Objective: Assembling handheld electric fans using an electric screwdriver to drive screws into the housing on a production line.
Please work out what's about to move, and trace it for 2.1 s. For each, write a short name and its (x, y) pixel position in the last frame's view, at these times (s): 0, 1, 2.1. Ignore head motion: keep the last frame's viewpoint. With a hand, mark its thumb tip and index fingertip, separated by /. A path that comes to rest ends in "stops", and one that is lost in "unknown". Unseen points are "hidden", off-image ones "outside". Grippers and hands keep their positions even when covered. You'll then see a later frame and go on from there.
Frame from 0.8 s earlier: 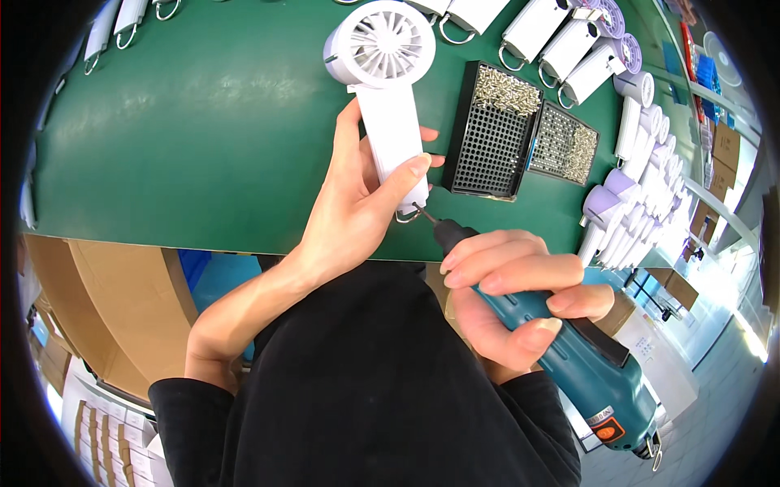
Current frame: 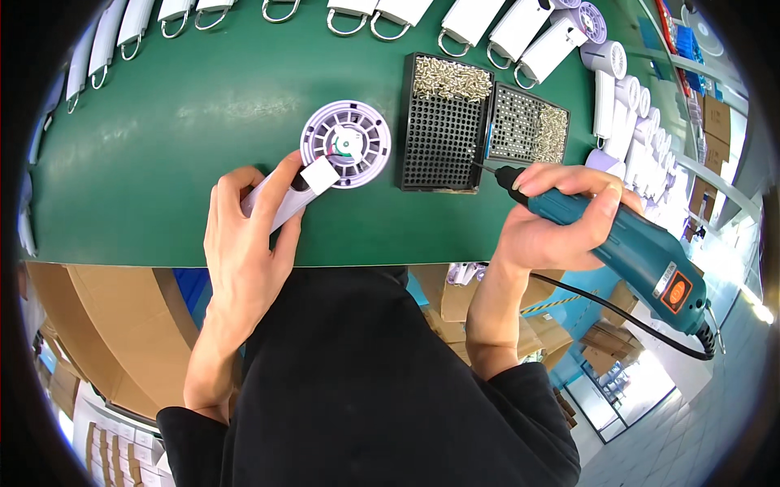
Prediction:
white and lilac handheld fan: (319, 168) (351, 191) (353, 191)
teal electric screwdriver: (615, 241) (579, 336) (574, 298)
left hand: (286, 209)/(295, 155) (301, 237)/(352, 196) (301, 239)/(354, 193)
right hand: (614, 187)/(610, 184) (641, 372)/(689, 271) (638, 281)/(652, 185)

